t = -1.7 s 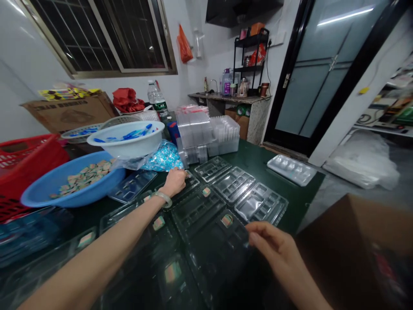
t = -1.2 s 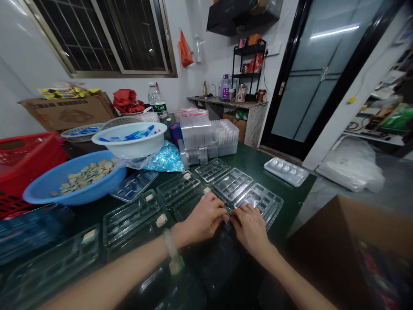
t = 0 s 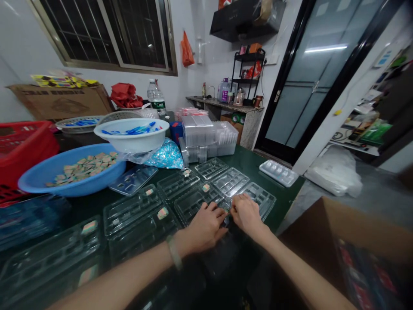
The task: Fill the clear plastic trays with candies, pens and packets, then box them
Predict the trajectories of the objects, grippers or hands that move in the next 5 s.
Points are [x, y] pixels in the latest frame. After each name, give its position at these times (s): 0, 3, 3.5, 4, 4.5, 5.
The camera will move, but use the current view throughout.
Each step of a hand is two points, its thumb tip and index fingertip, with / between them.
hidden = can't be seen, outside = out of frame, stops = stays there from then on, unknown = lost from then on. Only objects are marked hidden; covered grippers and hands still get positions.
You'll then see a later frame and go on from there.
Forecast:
handful of small tan and green packets: hidden hidden hidden [95, 161] [185, 229] [187, 232]
small tan and green packet: hidden hidden hidden hidden [196, 223] [211, 235]
right hand: [235, 205]/[234, 206] [208, 262]/[205, 259] [218, 266]/[214, 262] [211, 255]/[206, 246] [201, 233]/[198, 231] [217, 235]/[215, 243]

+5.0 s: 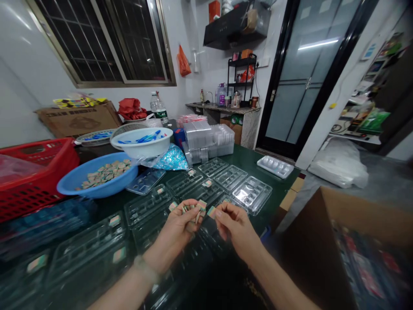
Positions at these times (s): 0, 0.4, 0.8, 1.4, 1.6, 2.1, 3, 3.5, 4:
handful of small tan and green packets: [194, 213] [192, 215] [194, 217] [196, 219] [195, 218] [198, 222] [197, 222] [197, 225] [198, 229]
small tan and green packet: [212, 212] [209, 215] [212, 213] [217, 213] [221, 214] [216, 218] [216, 218] [212, 221] [212, 219]
left hand: [200, 207]/[197, 204] [208, 214]/[206, 211] [210, 215]/[207, 212] [211, 221]/[210, 215] [210, 220]/[208, 215] [214, 218]/[212, 216] [212, 220]/[211, 216] [209, 219]/[212, 222] [209, 219]/[210, 222]
right hand: [216, 211]/[215, 219] [213, 213]/[213, 221] [217, 212]/[216, 219] [223, 211]/[222, 215] [225, 215]/[227, 220] [220, 218]/[220, 222] [221, 217]/[220, 220] [216, 219]/[214, 222] [217, 217]/[218, 222]

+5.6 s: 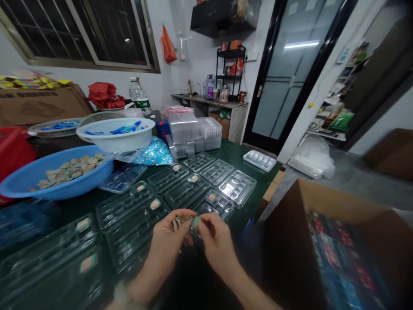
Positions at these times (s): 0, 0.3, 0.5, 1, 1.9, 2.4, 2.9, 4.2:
handful of small tan and green packets: [177, 224] [174, 218] [178, 217] [182, 219] [185, 222] [186, 232] [185, 232] [180, 232]
small tan and green packet: [196, 222] [234, 190] [243, 172] [238, 174] [238, 176] [235, 178] stops
left hand: [195, 217]/[194, 213] [192, 214]/[188, 211] [193, 213]/[189, 211] [195, 214]/[192, 213] [184, 203]/[194, 208] [186, 205]/[199, 211] [191, 214]/[196, 219] [186, 213]/[191, 212]
right hand: [201, 224]/[197, 226] [233, 189]/[231, 190] [242, 169]/[243, 173] [238, 170]/[242, 172] [242, 180]/[238, 179] [189, 219]/[187, 221] [193, 207]/[193, 211] [190, 208]/[190, 209]

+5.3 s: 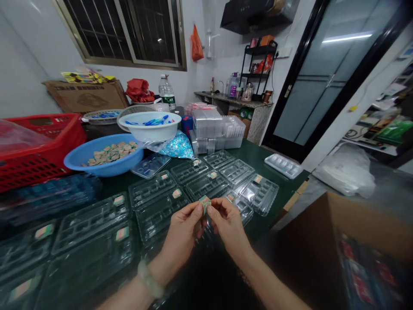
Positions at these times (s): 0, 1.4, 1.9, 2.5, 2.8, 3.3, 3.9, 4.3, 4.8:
handful of small tan and green packets: hidden [197, 225] [197, 218] [195, 221] [195, 224] [193, 227] [192, 230] [190, 228] [188, 224]
small tan and green packet: [205, 203] [209, 210] [216, 208] [205, 212] [207, 212] [205, 217] [226, 189] [232, 172] [236, 162]
left hand: [205, 207]/[208, 201] [201, 206]/[209, 211] [202, 211]/[205, 207] [202, 206]/[201, 204] [201, 208]/[202, 206] [200, 202]/[207, 218] [201, 205]/[205, 213] unknown
right hand: [210, 207]/[209, 208] [213, 210]/[211, 210] [221, 208]/[218, 212] [206, 213]/[204, 217] [206, 212]/[207, 216] [208, 219]/[207, 218] [228, 189]/[227, 190] unknown

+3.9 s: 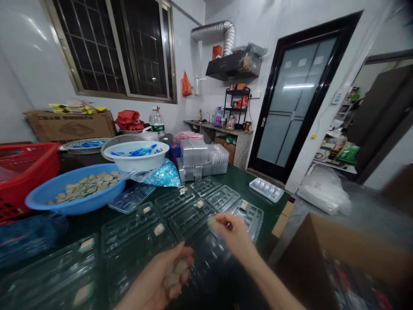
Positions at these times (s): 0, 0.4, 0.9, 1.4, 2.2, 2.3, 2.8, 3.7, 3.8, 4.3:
handful of small tan and green packets: [176, 276] [174, 273] [172, 269] [170, 265] [161, 262] [161, 264] hidden hidden hidden [164, 277]
small tan and green packet: [212, 222] [219, 203] [224, 190] [223, 190] [220, 196] stops
small tan and green packet: hidden hidden hidden hidden hidden hidden [172, 262] [172, 258] [172, 260] [182, 259]

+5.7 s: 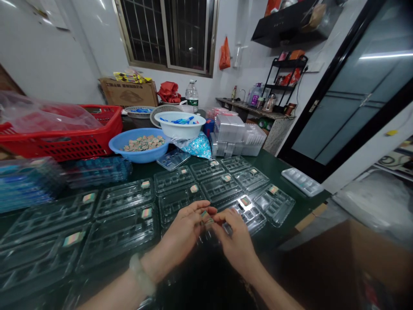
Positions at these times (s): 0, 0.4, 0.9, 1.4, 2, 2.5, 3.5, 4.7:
left hand: [208, 213]/[211, 204] [210, 217]/[213, 196] [209, 226]/[213, 197] [212, 216]/[220, 221] [213, 219]/[215, 219] [213, 218]/[220, 223] [215, 222]/[220, 217] [214, 216]/[214, 213]
right hand: [217, 223]/[214, 225] [217, 222]/[215, 222] [218, 227]/[216, 223] [217, 225]/[215, 215] [218, 225]/[216, 221] [218, 233]/[215, 216] [217, 231]/[217, 219] [215, 224]/[217, 215]

